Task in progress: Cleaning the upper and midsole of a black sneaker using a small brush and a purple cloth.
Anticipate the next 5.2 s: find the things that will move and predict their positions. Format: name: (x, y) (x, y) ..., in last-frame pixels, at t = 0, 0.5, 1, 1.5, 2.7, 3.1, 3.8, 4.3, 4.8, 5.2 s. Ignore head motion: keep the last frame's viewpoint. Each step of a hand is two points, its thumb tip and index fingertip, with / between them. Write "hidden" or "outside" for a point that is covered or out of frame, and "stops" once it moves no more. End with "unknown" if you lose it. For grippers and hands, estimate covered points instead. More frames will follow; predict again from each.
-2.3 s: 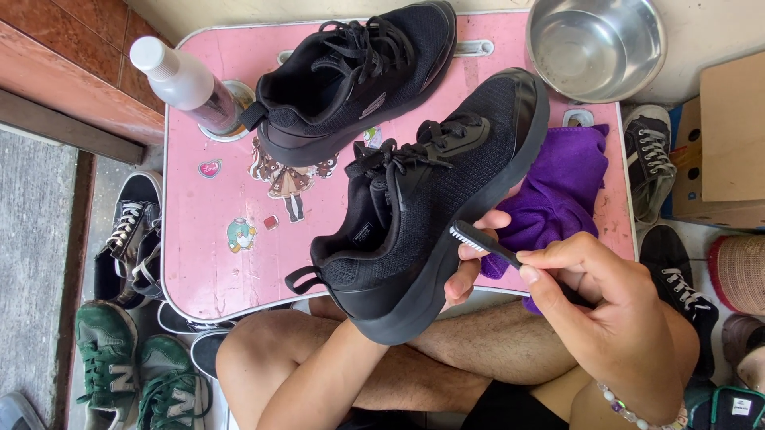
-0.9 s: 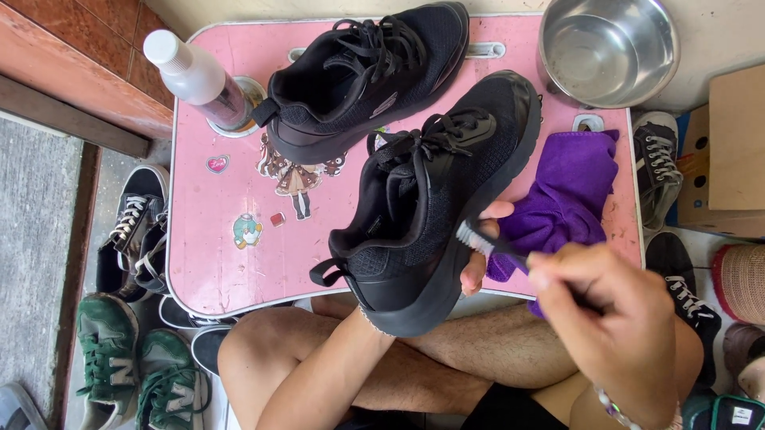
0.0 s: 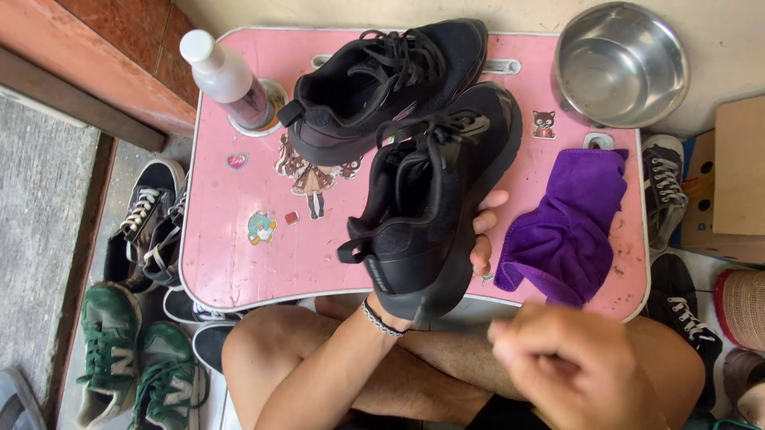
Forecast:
black sneaker: (436, 201) (438, 198) (456, 198) (438, 192) (460, 220) (453, 219) (446, 214) (450, 213) (457, 217) (461, 232)
black toothbrush with white bristles: (510, 273) (501, 278) (477, 292) (591, 219) (543, 332) (558, 306) (603, 194) (562, 206) (510, 243) (604, 185)
left hand: (416, 207)/(473, 173) (420, 206)/(473, 170) (409, 205)/(462, 179) (393, 214)/(429, 197) (395, 193)/(481, 179) (413, 215)/(480, 203) (423, 211)/(491, 214) (399, 198)/(477, 187) (414, 220)/(476, 211) (424, 195)/(467, 196)
right hand: (506, 348)/(504, 340) (516, 313)/(518, 302) (490, 319)/(507, 311) (583, 251)/(608, 241) (506, 325)/(511, 318) (512, 302)/(516, 296) (599, 219)/(607, 213) (551, 233)/(557, 228) (514, 262)/(525, 257) (600, 207)/(605, 170)

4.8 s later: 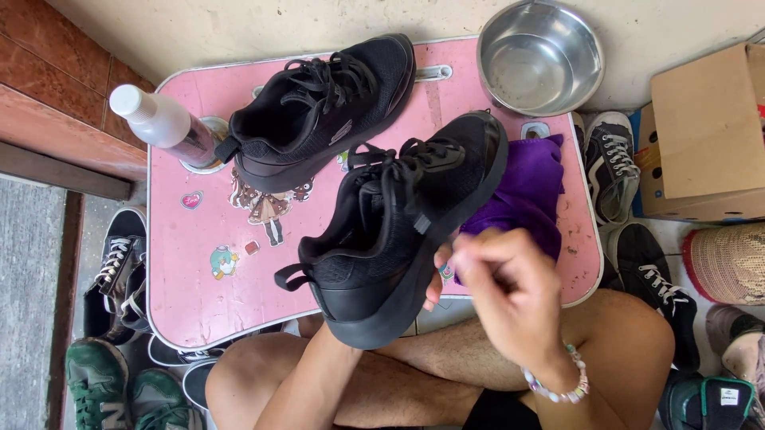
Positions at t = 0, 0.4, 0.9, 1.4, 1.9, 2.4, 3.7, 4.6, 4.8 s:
black sneaker: (400, 227) (409, 241) (409, 188) (412, 203) (333, 182) (362, 198) (399, 221) stops
black toothbrush with white bristles: (454, 245) (534, 177) (565, 96) (524, 136) (415, 228) (488, 151) (441, 265) (443, 231) (400, 302)
teal scrub brush: (447, 271) (447, 271) (447, 271) (447, 271) (400, 236) (467, 139) (486, 183) stops
left hand: (358, 236)/(419, 218) (367, 211)/(411, 206) (315, 169)/(341, 164) (365, 209)/(353, 243) (276, 198)/(277, 239) (331, 212)/(312, 258) (333, 212)/(344, 229) (339, 216)/(351, 240) (336, 213)/(345, 250)
right hand: (462, 262)/(469, 256) (531, 198)/(533, 162) (500, 138)/(510, 149) (467, 163)/(477, 172) (406, 247)/(427, 230) (464, 174)/(478, 170) (429, 268)/(427, 263) (444, 250)/(442, 247) (412, 306)/(412, 300)

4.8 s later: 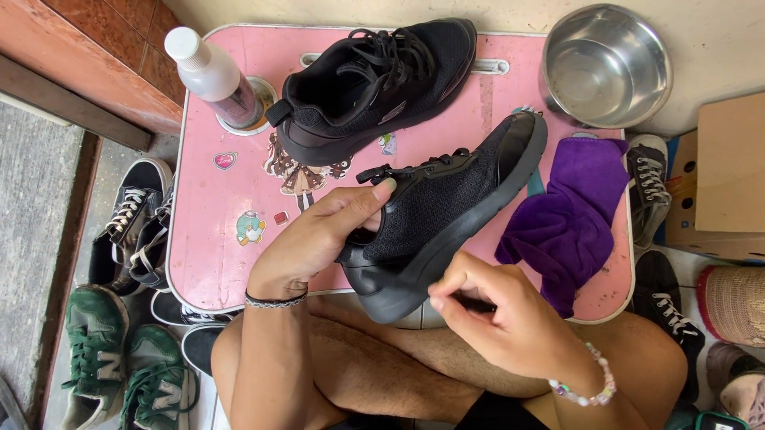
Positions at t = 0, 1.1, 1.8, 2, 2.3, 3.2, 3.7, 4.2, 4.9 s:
black toothbrush with white bristles: (433, 291) (556, 194) (519, 307) (570, 219) (493, 311) (507, 309) (482, 308) (443, 314) (535, 209)
left hand: (380, 191)/(381, 230) (394, 210)/(386, 233) (406, 224)/(417, 237) (407, 220)/(409, 238) (408, 226)/(408, 244) (405, 217)/(401, 245) (383, 193)/(380, 231) (360, 173)/(384, 231) (356, 168)/(383, 228)
right hand: (445, 297)/(447, 291) (553, 223)/(557, 226) (507, 315)/(511, 316) (572, 244)/(575, 240) (505, 324)/(505, 323) (498, 314)/(496, 312) (472, 309)/(475, 307) (462, 314)/(470, 316) (533, 229)/(538, 227)

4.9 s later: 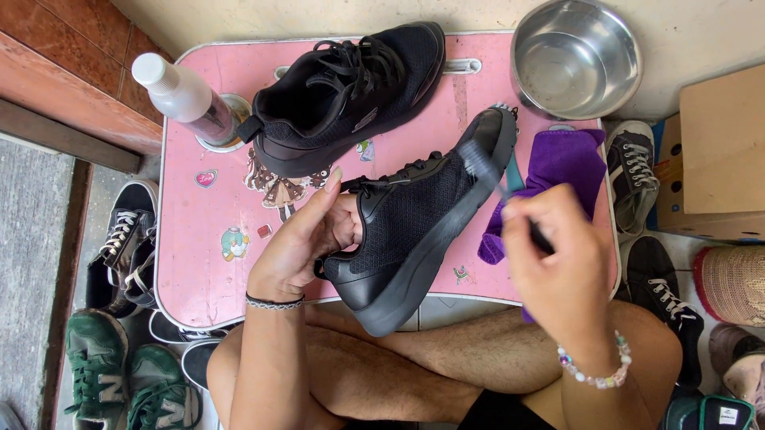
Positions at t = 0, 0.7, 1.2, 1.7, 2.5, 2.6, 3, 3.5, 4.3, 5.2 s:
black sneaker: (421, 221) (425, 220) (427, 219) (424, 217) (417, 213) (420, 214) (414, 208) (409, 204) (402, 197) (399, 191)
black toothbrush with white bristles: (508, 201) (452, 256) (466, 229) (455, 253) (562, 194) (517, 231) (559, 201) (525, 196) (421, 289) (447, 240)
left hand: (330, 175)/(362, 232) (336, 179)/(361, 229) (342, 186)/(356, 225) (351, 194)/(365, 225) (352, 193)/(363, 218) (352, 193)/(366, 215) (365, 205)/(361, 214) (368, 208)/(365, 209) (353, 191)/(350, 185) (347, 181)/(348, 177)
right hand: (509, 221)/(512, 219) (453, 277)/(456, 272) (471, 252)/(474, 246) (466, 275)/(467, 268) (548, 220)/(551, 219) (516, 261)/(515, 259) (542, 232)/(544, 229) (523, 225)/(527, 222) (424, 301)/(427, 299) (444, 243)/(440, 245)

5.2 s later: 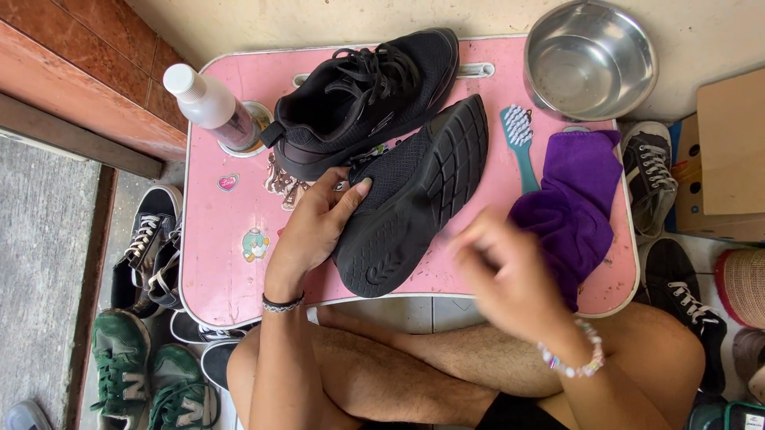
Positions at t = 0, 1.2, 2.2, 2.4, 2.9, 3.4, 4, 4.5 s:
black sneaker: (412, 197) (408, 195) (408, 199) (407, 200) (410, 201) (410, 201) (409, 202) (428, 203)
black toothbrush with white bristles: (460, 245) (456, 237) (472, 188) (487, 176) (472, 186) (472, 249) (462, 294) (389, 359)
left hand: (362, 187)/(362, 183) (358, 185)/(361, 183) (358, 186)/(362, 185) (356, 186)/(363, 184) (359, 186)/(365, 182) (357, 188)/(363, 186) (356, 184)/(370, 184) (360, 187)/(379, 183)
right hand: (457, 248)/(453, 250) (464, 250)/(465, 245) (483, 206)/(482, 205) (496, 196)/(499, 192) (481, 204)/(487, 195) (472, 273)/(483, 270) (471, 320)/(477, 309) (415, 364)/(420, 362)

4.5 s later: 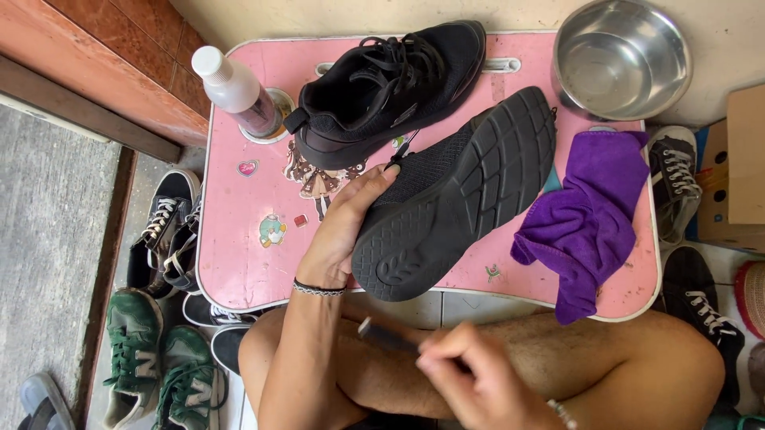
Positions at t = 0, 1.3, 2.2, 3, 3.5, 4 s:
black sneaker: (454, 193) (420, 142) (422, 199) (421, 192) (419, 192) (415, 189)
black toothbrush with white bristles: (409, 346) (505, 287) (512, 221) (514, 195) (480, 232) (464, 249)
left hand: (388, 174)/(406, 171) (392, 204)/(391, 173) (406, 273)/(348, 210) (396, 271)/(344, 214) (396, 270)/(340, 209) (395, 263)/(336, 205)
right hand: (434, 353)/(439, 351) (519, 310)/(523, 304) (523, 241)/(529, 226) (521, 214)/(527, 203) (488, 247)/(493, 237) (468, 276)/(474, 265)

